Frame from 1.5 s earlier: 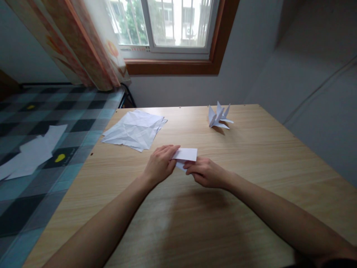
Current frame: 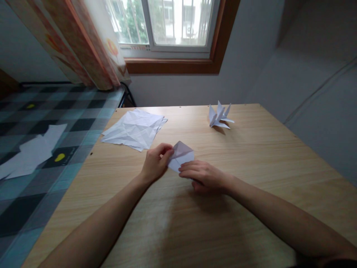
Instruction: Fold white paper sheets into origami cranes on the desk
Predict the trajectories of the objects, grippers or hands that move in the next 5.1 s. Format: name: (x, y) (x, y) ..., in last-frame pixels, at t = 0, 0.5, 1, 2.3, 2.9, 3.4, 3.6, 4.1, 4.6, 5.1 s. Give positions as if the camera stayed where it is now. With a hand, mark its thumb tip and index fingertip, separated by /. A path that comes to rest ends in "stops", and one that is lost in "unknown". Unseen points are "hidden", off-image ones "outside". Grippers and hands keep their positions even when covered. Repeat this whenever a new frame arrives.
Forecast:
white paper being folded into a crane: (181, 156) (182, 158) (188, 151) (187, 149) (192, 152) (191, 156) (192, 156) (190, 153) (188, 152) (187, 159)
left hand: (172, 151)/(173, 152) (175, 155)/(174, 152) (184, 165)/(182, 166) (182, 165)/(186, 165) (180, 170)/(187, 172) (178, 171)/(187, 172) (178, 170)/(187, 172) (180, 172)/(188, 169) (184, 173)/(190, 163) (187, 175)/(186, 146)
right hand: (193, 180)/(181, 178) (193, 162)/(192, 161) (194, 160)/(194, 159) (191, 158)/(186, 152) (188, 167)/(182, 152) (189, 168)/(187, 148) (196, 155)/(195, 141) (202, 146)/(203, 139) (196, 154)/(194, 150) (198, 158)/(189, 156)

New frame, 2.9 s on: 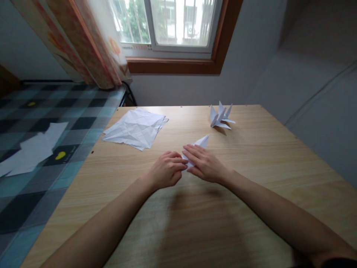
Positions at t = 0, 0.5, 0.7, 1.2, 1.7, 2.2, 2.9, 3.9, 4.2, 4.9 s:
white paper being folded into a crane: (193, 152) (192, 156) (193, 156) (191, 152) (190, 152) (188, 159) (189, 160) (188, 159) (189, 160) (188, 164)
left hand: (181, 170)/(188, 172) (179, 170)/(188, 172) (179, 170)/(188, 171) (181, 171)/(189, 169) (185, 173)/(191, 163) (188, 174)/(188, 146) (190, 181)/(188, 162) (186, 168)/(185, 164) (184, 165)/(183, 162) (181, 160)/(182, 161)
right hand: (189, 167)/(183, 152) (190, 167)/(188, 148) (197, 155)/(196, 141) (203, 146)/(204, 139) (197, 153)/(195, 150) (199, 158)/(190, 156) (188, 169)/(187, 149) (194, 162)/(188, 156) (198, 158)/(188, 153) (198, 160)/(192, 159)

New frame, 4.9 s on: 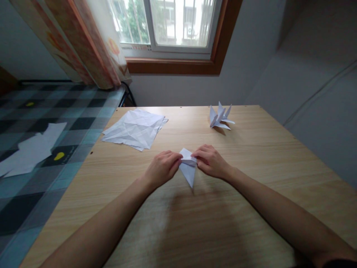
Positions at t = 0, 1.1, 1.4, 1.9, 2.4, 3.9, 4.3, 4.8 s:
white paper being folded into a crane: (188, 165) (186, 168) (192, 152) (191, 157) (186, 165) stops
left hand: (180, 161)/(182, 161) (181, 160)/(178, 156) (181, 158)/(177, 147) (175, 158)/(181, 148) (182, 163)/(183, 163) (178, 159)/(176, 153) (174, 162)/(179, 164) (188, 175)/(180, 165)
right hand: (198, 160)/(192, 159) (192, 164)/(196, 166) (200, 149)/(204, 148) (201, 154)/(195, 155) (193, 162)/(188, 162) (194, 160)/(192, 155) (198, 161)/(194, 164) (191, 168)/(191, 169)

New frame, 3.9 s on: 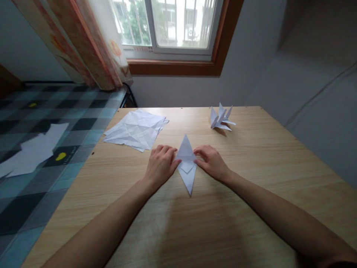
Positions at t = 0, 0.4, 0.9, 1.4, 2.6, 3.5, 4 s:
left hand: (179, 160)/(177, 153) (175, 163)/(180, 165) (189, 176)/(181, 166) (183, 167)/(188, 166) (190, 177)/(183, 172) (186, 168)/(180, 170) (184, 169)/(188, 168)
right hand: (195, 161)/(193, 156) (199, 162)/(195, 165) (192, 169)/(192, 170) (191, 170)/(195, 174) (190, 179)/(191, 154) (192, 167)/(196, 170) (192, 166)/(188, 159)

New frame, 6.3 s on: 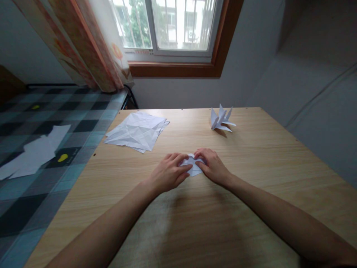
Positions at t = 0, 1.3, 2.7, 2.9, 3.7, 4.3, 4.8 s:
white paper being folded into a crane: (192, 165) (193, 164) (195, 170) (194, 168) (188, 158) stops
left hand: (187, 174)/(192, 168) (189, 174)/(191, 169) (189, 172)/(186, 164) (189, 172)/(189, 154) (178, 160)/(182, 152) (187, 171)/(183, 172) (186, 169)/(191, 170)
right hand: (198, 162)/(194, 160) (200, 161)/(200, 164) (199, 168)/(197, 162) (195, 167)/(193, 156) (195, 161)/(192, 163) (193, 170)/(195, 174) (195, 165)/(194, 168)

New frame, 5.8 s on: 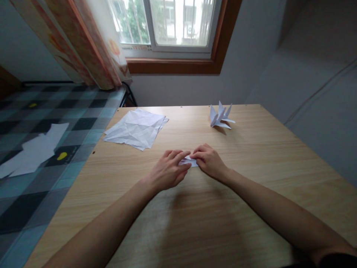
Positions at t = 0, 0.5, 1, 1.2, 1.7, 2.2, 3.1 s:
white paper being folded into a crane: (191, 161) (190, 160) (190, 161) (190, 161) (188, 154) stops
left hand: (186, 171)/(190, 167) (187, 169)/(189, 165) (187, 167)/(187, 164) (186, 166)/(187, 162) (188, 158)/(183, 147) (188, 157)/(185, 159) (188, 158)/(182, 162)
right hand: (196, 157)/(190, 160) (196, 164)/(195, 165) (195, 159)/(190, 154) (195, 161)/(191, 156) (190, 156)/(193, 149) (189, 155)/(192, 157) (188, 157)/(194, 152)

